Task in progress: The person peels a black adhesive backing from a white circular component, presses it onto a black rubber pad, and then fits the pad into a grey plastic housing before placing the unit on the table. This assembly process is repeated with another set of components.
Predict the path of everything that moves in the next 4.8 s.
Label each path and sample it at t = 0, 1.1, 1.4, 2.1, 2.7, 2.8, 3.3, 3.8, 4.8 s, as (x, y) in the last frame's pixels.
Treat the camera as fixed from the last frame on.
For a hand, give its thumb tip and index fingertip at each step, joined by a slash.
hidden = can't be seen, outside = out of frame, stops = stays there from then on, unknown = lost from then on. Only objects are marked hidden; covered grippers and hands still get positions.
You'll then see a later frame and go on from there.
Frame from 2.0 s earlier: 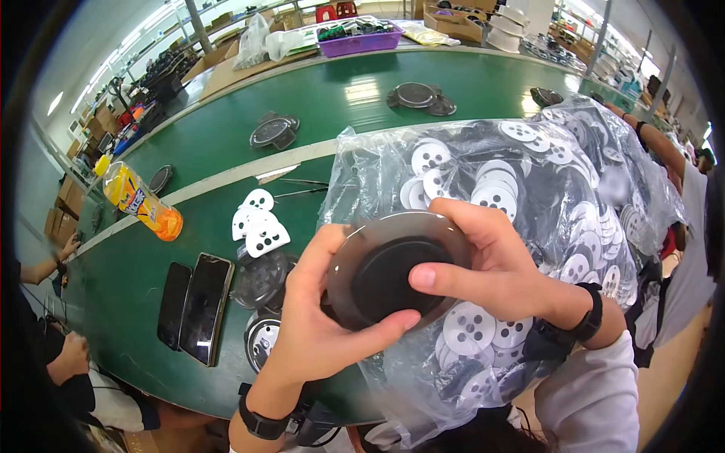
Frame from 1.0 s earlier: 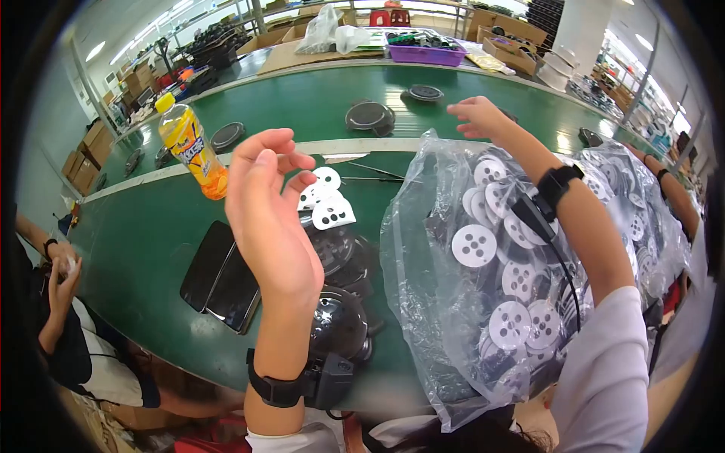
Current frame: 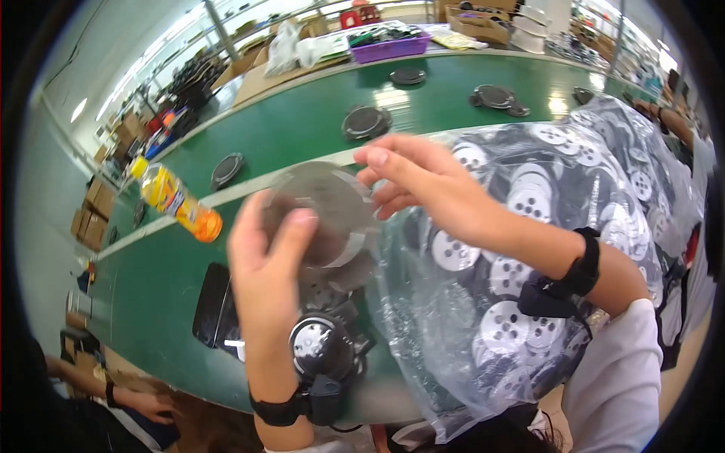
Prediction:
grey translucent round housing: (321, 217) (280, 211) (214, 212) (336, 266) (471, 330) (468, 326) (491, 349) (435, 334) (439, 383)
clear plastic bag of black and white discs: (510, 266) (490, 265) (473, 268) (489, 273) (547, 267) (547, 258) (525, 258) (510, 264) (513, 270)
left hand: (299, 211)/(296, 186) (255, 215)/(257, 191) (187, 223)/(186, 204) (289, 218)/(302, 201) (459, 325)/(470, 265) (458, 319)/(460, 253) (494, 361)/(507, 332) (433, 326)/(420, 280) (445, 402)/(479, 350)
right hand: (367, 179)/(361, 184) (455, 271)/(434, 239) (369, 247)/(357, 227) (520, 275)/(441, 234) (615, 258)/(593, 199) (605, 257)/(584, 205) (534, 286)/(496, 217) (556, 283)/(505, 220) (526, 281)/(514, 259)

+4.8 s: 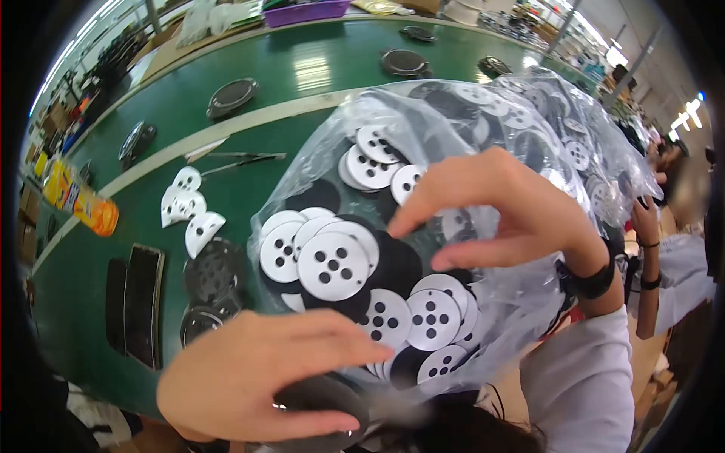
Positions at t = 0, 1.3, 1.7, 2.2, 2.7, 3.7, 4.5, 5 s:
grey translucent round housing: (321, 410) hidden hidden (348, 389) (354, 321) (379, 424) hidden hidden
black round rubber pad: hidden hidden hidden hidden (404, 222) (402, 335) (399, 322) (399, 321)
white round backing paper with holes: hidden hidden hidden hidden (404, 220) (411, 334) (416, 304) (415, 304)
left hand: (350, 418)/(382, 354) (403, 440)/(428, 406) (396, 436)/(410, 411) (369, 392)/(382, 338) (359, 295)/(358, 276) (383, 341)/(389, 335) (379, 366)/(369, 358) (376, 365)/(377, 354)
right hand: (439, 260)/(420, 232) (501, 404)/(473, 396) (457, 361)/(412, 293) (422, 300)/(372, 247) (435, 234)/(409, 205) (428, 299)/(427, 298) (429, 331)/(413, 325) (423, 322)/(407, 319)

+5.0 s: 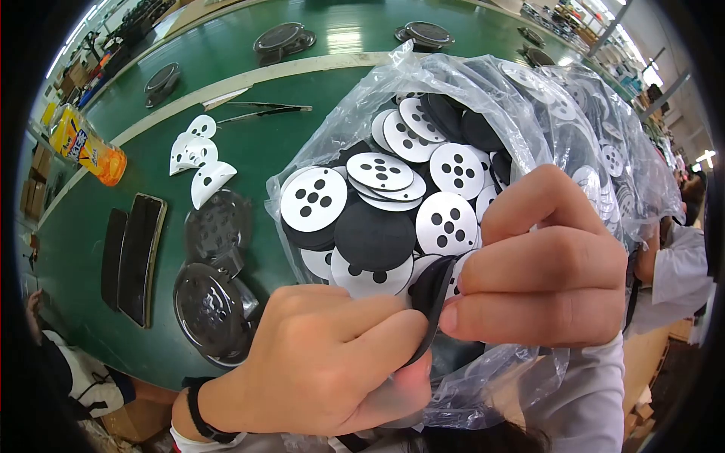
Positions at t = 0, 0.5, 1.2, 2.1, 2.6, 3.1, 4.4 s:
grey translucent round housing: hidden hidden hidden hidden (360, 444) (276, 448) hidden
black round rubber pad: (431, 308) (417, 336) (428, 309) (425, 338) (423, 310) (348, 357) (257, 243)
white round backing paper with holes: (452, 289) hidden hidden (420, 353) (427, 315) (432, 301) (220, 142)
left hand: (392, 356)/(395, 343) (398, 359)/(399, 345) (390, 351)/(400, 335) (410, 360)/(409, 350) (423, 340)/(378, 352) (346, 330)/(324, 343) (180, 229)/(215, 244)
right hand: (462, 312)/(447, 307) (463, 306)/(449, 307) (441, 324)/(464, 290) (455, 344)/(461, 300) (459, 313)/(462, 288) (384, 338)/(379, 331) outside/(217, 262)

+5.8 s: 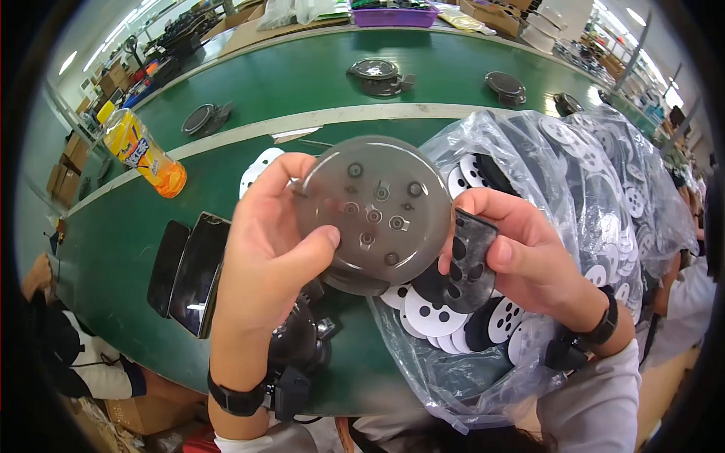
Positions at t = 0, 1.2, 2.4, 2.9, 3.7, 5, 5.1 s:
grey translucent round housing: (374, 212) (446, 248) (434, 242) (442, 240) (436, 245) (446, 242) (445, 237)
black round rubber pad: (468, 263) (476, 288) (462, 275) (458, 260) (453, 256) (447, 255) (449, 245)
left hand: (341, 236)/(334, 174) (406, 321)/(386, 274) (354, 293)/(377, 239) (346, 305)/(375, 234) (354, 312)/(378, 219) (393, 252)/(404, 200) (435, 273)/(411, 202)
right hand: (506, 246)/(453, 215) (473, 309)/(509, 263) (435, 332)/(502, 220) (434, 330)/(483, 201) (435, 324)/(479, 187) (492, 209)/(456, 211) (496, 207)/(462, 203)

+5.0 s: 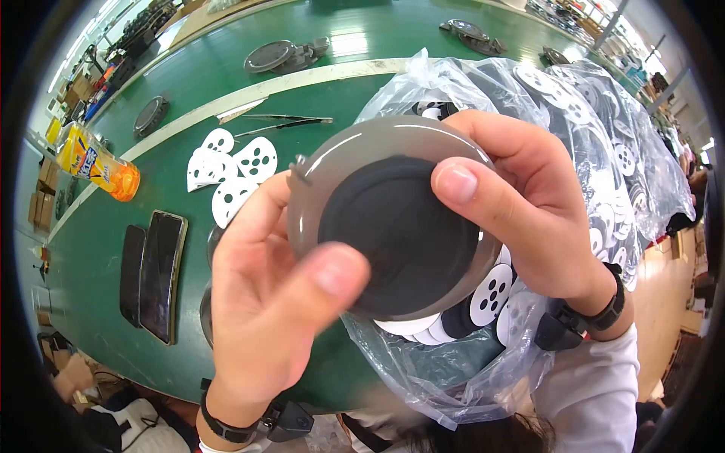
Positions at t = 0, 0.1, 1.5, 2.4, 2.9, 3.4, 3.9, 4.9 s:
grey translucent round housing: (394, 217) (393, 212) outside (493, 17) stops
black round rubber pad: (398, 236) (399, 222) outside (493, 16) stops
black round rubber pad: hidden hidden (322, 236) (348, 223) (405, 277) (410, 310) (399, 305) (402, 310)
white round backing paper with holes: hidden hidden (321, 229) (349, 219) (407, 274) (419, 311) (394, 324) (394, 328)
left hand: (300, 247)/(336, 167) (372, 269)/(346, 167) (164, 154)/(172, 129) (277, 247)/(249, 215) (388, 289)/(380, 234) (418, 312)/(407, 293) (387, 323)/(388, 293) (398, 323)/(396, 301)
right hand: (454, 166)/(405, 173) (461, 162)/(413, 162) outside (444, 281)/(393, 251) (463, 284)/(452, 253) (446, 269)/(452, 253) (445, 299)/(435, 286) (431, 290)/(436, 287)

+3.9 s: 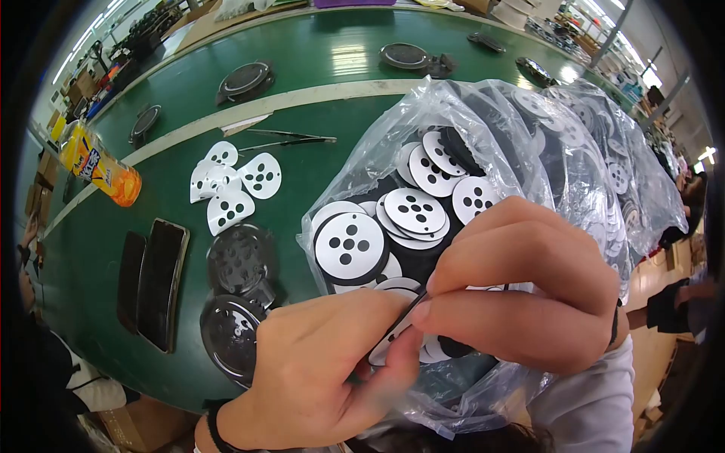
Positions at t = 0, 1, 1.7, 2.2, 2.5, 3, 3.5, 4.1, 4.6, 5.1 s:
black round rubber pad: (400, 322) (403, 325) (403, 326) (401, 323) (398, 326) (412, 313) (384, 342) (397, 308) (300, 233) (72, 172)
white round backing paper with holes: (395, 339) (395, 342) (395, 342) (389, 344) (388, 346) (389, 347) (390, 347) (422, 335) (419, 270) (316, 119)
left hand: (387, 338)/(389, 310) (397, 338)/(397, 318) (386, 336)/(398, 320) (388, 333)/(395, 317) (389, 334)/(392, 315) (389, 331)/(396, 316) (392, 340)/(392, 323) (423, 347)/(421, 308) (208, 217)/(239, 237) (39, 217)/(55, 195)
right hand: (442, 316)/(434, 304) (430, 307)/(434, 305) (421, 318)/(432, 304) (419, 311)/(432, 297) (420, 312)/(437, 298) (423, 313)/(434, 300) (430, 318)/(429, 310) (445, 308)/(448, 296) (485, 269)/(509, 245) (311, 78)/(319, 76)

